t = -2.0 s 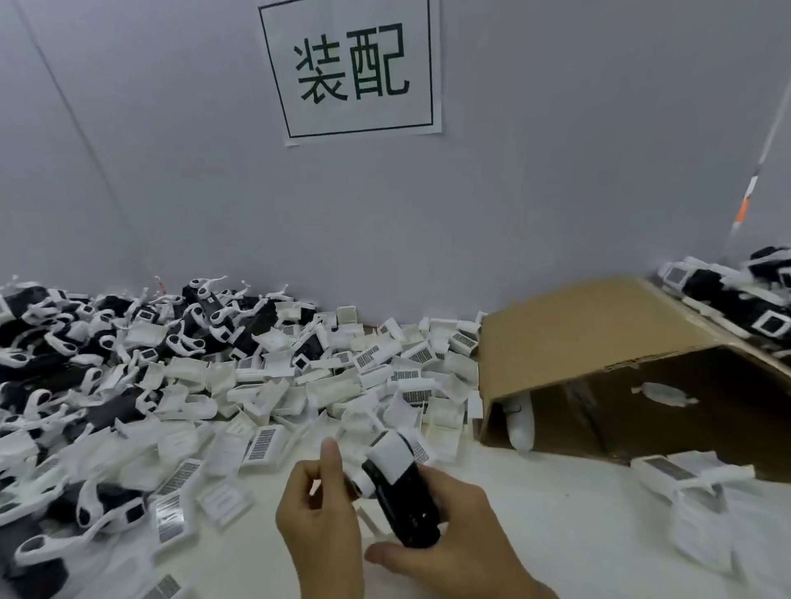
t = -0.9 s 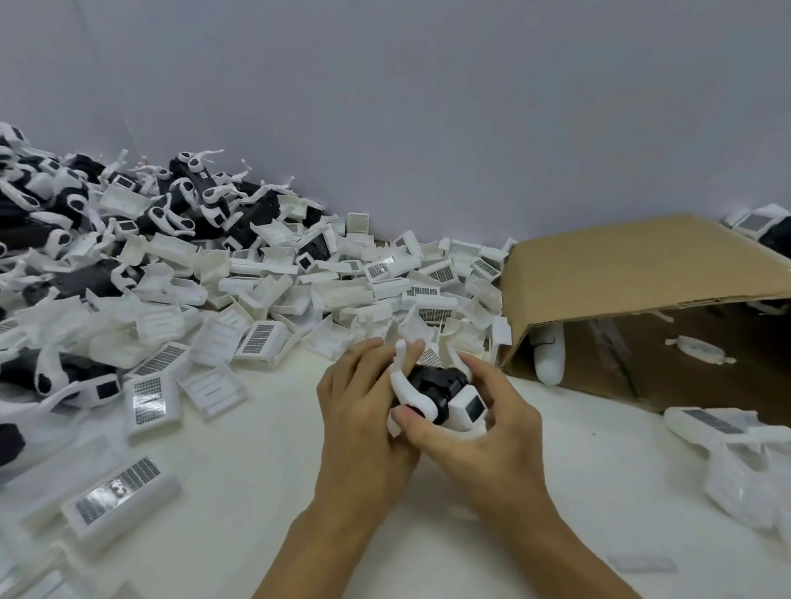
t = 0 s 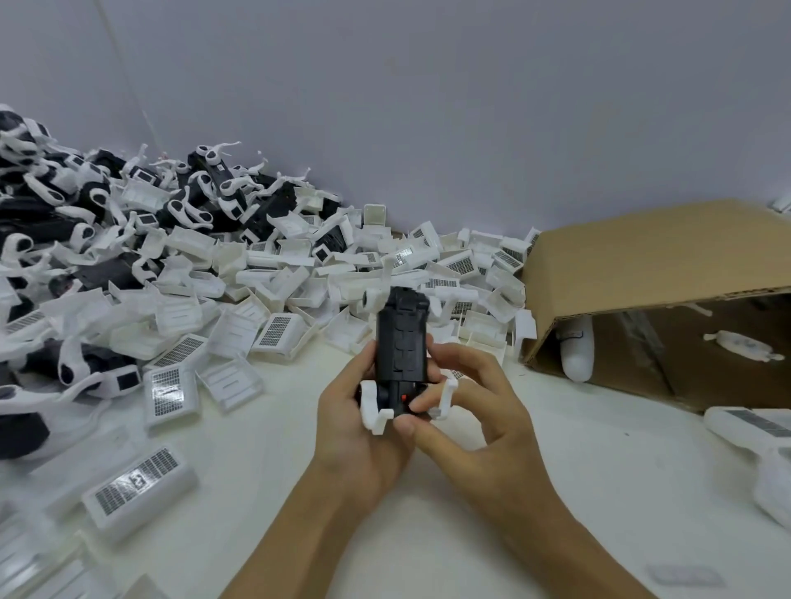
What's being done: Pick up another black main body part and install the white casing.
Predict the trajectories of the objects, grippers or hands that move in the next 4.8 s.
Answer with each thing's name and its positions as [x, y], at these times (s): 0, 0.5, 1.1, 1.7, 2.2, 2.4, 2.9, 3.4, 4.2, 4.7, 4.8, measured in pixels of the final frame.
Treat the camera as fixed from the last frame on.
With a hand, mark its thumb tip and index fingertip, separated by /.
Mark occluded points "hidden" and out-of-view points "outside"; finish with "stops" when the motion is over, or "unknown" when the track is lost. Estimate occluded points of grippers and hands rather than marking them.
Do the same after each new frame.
black robot dog body with white legs: [402, 352] [400, 352] [400, 351] [437, 370] [396, 343] [341, 334] [359, 328] [382, 330] [402, 342] [409, 344] [414, 347]
white casing with grid sticker: hidden hidden hidden hidden [448, 354] [448, 354] [442, 364] [461, 370] [438, 369] [450, 359] [452, 364]
left hand: [386, 339]/[438, 342] [386, 339]/[436, 341] [386, 343]/[435, 342] [403, 331]/[446, 340] [411, 345]/[403, 339] [355, 333]/[337, 325] [363, 337]/[356, 315] [385, 339]/[384, 318] [391, 342]/[409, 335] [418, 354]/[425, 329] [422, 357]/[427, 332]
right hand: [402, 426]/[410, 407] [391, 419]/[403, 407] [395, 415]/[403, 389] [417, 389]/[428, 361] [450, 362]/[459, 318] [426, 403]/[435, 373] [416, 404]/[428, 386] [435, 398]/[450, 339] [417, 391]/[429, 347] [448, 390]/[435, 347] [451, 362]/[448, 354]

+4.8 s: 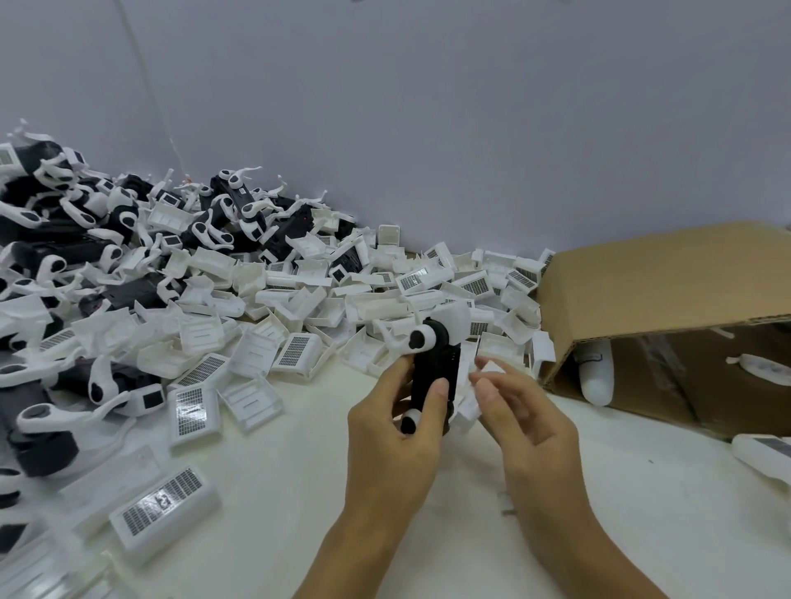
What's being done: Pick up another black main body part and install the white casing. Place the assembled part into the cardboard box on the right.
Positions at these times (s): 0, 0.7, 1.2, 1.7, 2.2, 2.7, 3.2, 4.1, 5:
black robot dog body with white legs: [435, 371] [449, 379] [455, 380] [451, 380] [459, 390] [471, 389] [455, 378] [682, 437] hidden
white casing with grid sticker: [472, 388] [471, 392] [470, 396] [465, 396] [459, 390] [476, 391] [439, 369] [693, 425] hidden
left hand: [442, 380]/[448, 356] [439, 380]/[453, 356] [464, 380]/[465, 348] [457, 378]/[458, 354] [446, 366]/[462, 368] [470, 380]/[474, 368] [463, 372]/[466, 377] [450, 390]/[483, 413] [491, 408]/[500, 436]
right hand: [472, 386]/[469, 378] [466, 404]/[498, 347] [463, 408]/[490, 362] [453, 408]/[472, 370] [485, 381]/[449, 400] [489, 379]/[464, 372] [434, 435]/[442, 391] [708, 428]/[687, 431] [518, 416]/[511, 435]

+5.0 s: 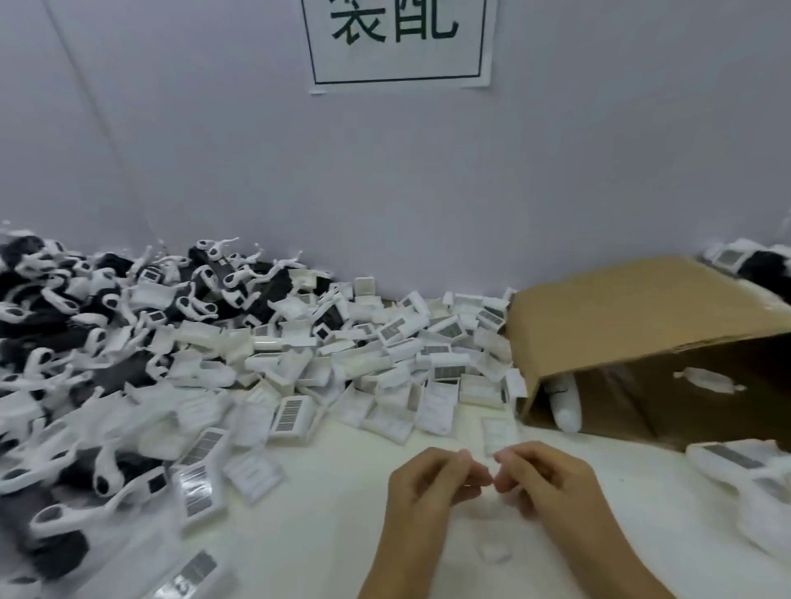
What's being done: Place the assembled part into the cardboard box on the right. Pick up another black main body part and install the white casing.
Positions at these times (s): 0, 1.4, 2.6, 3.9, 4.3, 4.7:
black robot dog body with white legs: [329, 319] [463, 439] [475, 463] [434, 444] stops
left hand: [473, 453]/[483, 478] [425, 445]/[445, 439] [443, 474]/[443, 420] [409, 429]/[461, 435] [409, 430]/[452, 435] [403, 431]/[448, 435]
right hand: [498, 456]/[493, 474] [479, 472]/[506, 400] [463, 519]/[479, 402] [444, 509]/[451, 492] [444, 509]/[441, 476] [442, 511]/[448, 489]

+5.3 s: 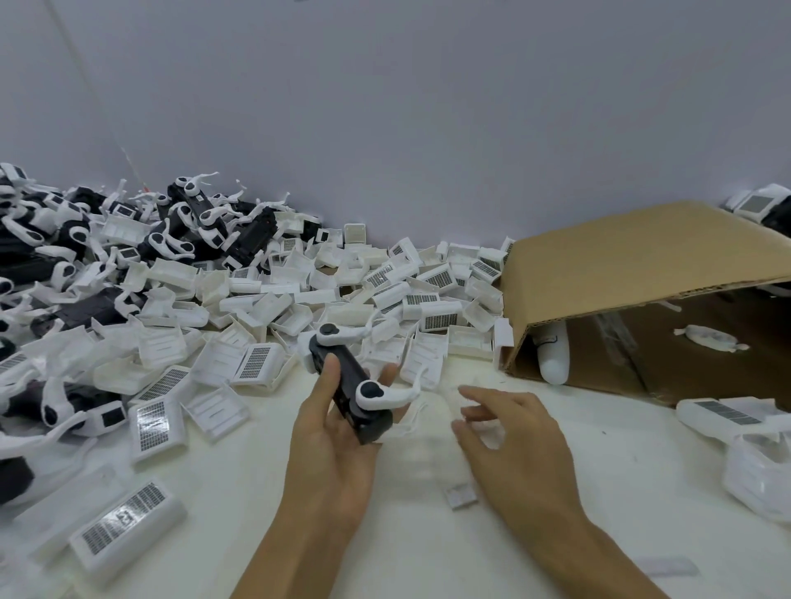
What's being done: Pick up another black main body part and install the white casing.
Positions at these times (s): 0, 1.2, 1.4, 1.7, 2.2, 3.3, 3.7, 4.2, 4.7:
black robot dog body with white legs: [350, 383] [434, 389] [434, 388] [425, 383] [439, 402] [447, 403] [509, 386] [424, 397] [771, 340]
white casing with grid sticker: [487, 427] [461, 382] [460, 384] [437, 394] [442, 401] [448, 405] [532, 372] [416, 407] [771, 310]
left hand: [342, 362]/[369, 356] [434, 392]/[389, 330] [422, 383]/[392, 330] [441, 392]/[396, 338] [442, 386]/[400, 335] [448, 402]/[424, 344] [361, 366]/[376, 318] [410, 373]/[459, 373] [453, 414]/[481, 440]
right hand: [452, 419]/[451, 384] [448, 392]/[469, 357] [453, 410]/[464, 362] [421, 420]/[437, 369] [460, 389]/[433, 396] [462, 394]/[437, 400] [480, 388]/[450, 378] [402, 416]/[421, 370] [783, 320]/[790, 342]

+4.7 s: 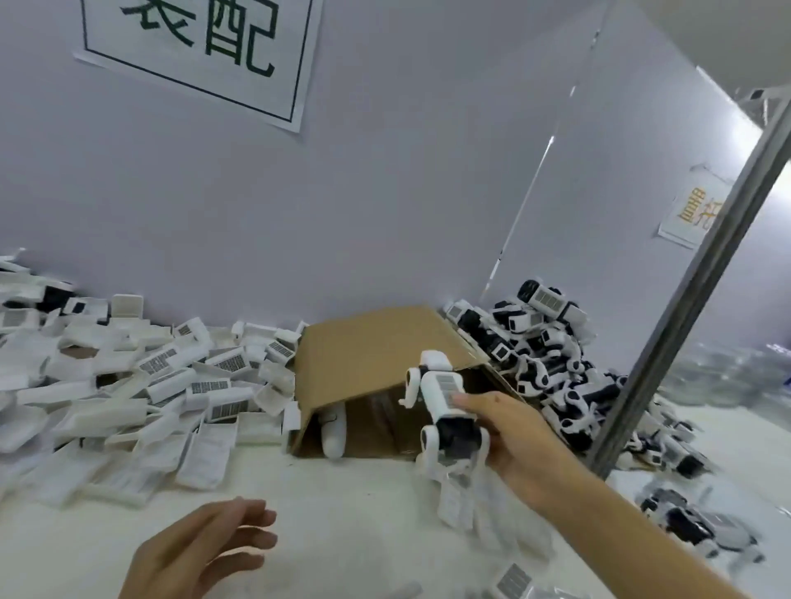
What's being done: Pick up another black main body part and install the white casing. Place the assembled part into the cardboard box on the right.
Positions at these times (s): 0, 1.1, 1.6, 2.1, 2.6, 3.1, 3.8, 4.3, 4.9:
black robot dog body with white legs: outside outside outside outside [153, 455] [169, 479] [154, 494] [214, 499] [117, 506]
left hand: [237, 512]/[263, 533] [157, 485]/[168, 480] unknown
right hand: [447, 402]/[454, 413] [215, 498]/[207, 522] unknown

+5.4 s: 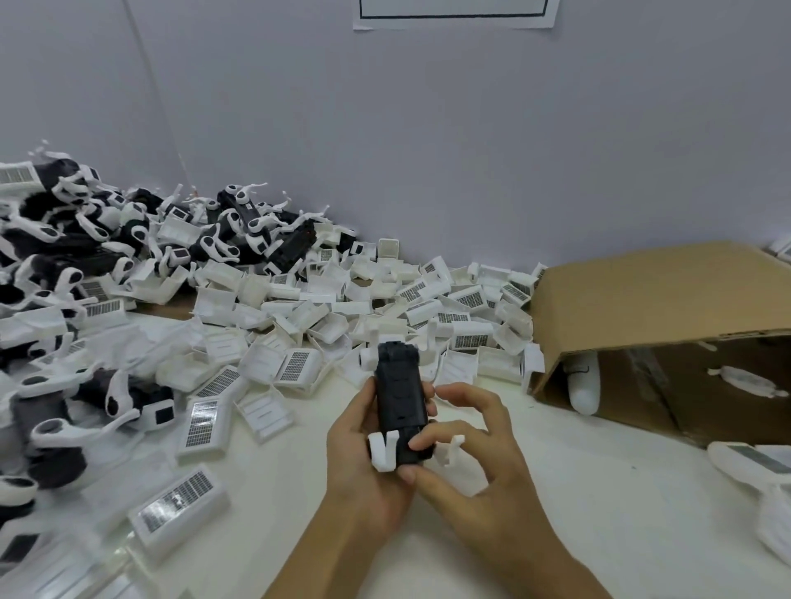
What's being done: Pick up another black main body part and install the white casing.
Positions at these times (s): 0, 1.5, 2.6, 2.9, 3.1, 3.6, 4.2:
black robot dog body with white legs: [400, 405] [355, 381] [431, 388] [417, 390] [426, 395] [431, 394] [443, 417]
white casing with grid sticker: [456, 369] [452, 404] [458, 407] [478, 377] [457, 394] [443, 405] [444, 418]
left hand: [385, 373]/[430, 380] [373, 371]/[356, 352] [437, 400]/[410, 331] [413, 383]/[386, 330] [424, 392]/[407, 334] [449, 399]/[431, 339] [439, 400]/[430, 347]
right hand: [403, 473]/[411, 434] [421, 439]/[458, 377] [440, 406]/[447, 378] [460, 409]/[493, 359] [457, 433]/[453, 378] [426, 435]/[453, 371] [466, 401]/[430, 411]

